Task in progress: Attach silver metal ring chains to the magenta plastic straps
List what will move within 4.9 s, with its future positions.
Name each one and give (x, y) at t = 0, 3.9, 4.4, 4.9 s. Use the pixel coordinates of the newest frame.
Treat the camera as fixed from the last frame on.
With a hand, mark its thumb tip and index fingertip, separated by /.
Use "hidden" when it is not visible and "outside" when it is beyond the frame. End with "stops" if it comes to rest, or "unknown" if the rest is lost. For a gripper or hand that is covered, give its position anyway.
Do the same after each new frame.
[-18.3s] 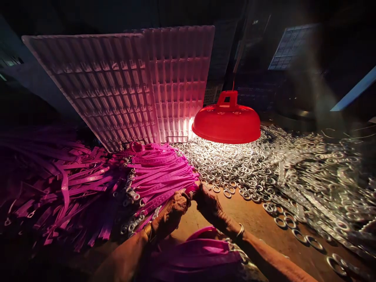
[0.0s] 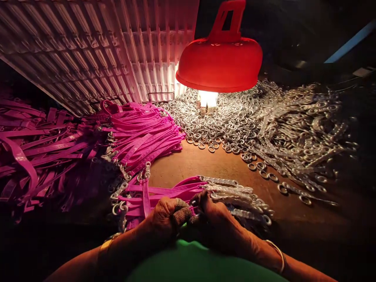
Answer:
magenta plastic strap: (146, 197) hidden (161, 148) (162, 146)
silver ring chain: (196, 211) hidden (167, 165) (181, 177)
small silver ring: hidden hidden (184, 151) (192, 152)
right hand: (192, 219)/(192, 212) (201, 136)/(196, 137) (191, 150)/(189, 152) (201, 156)/(191, 149)

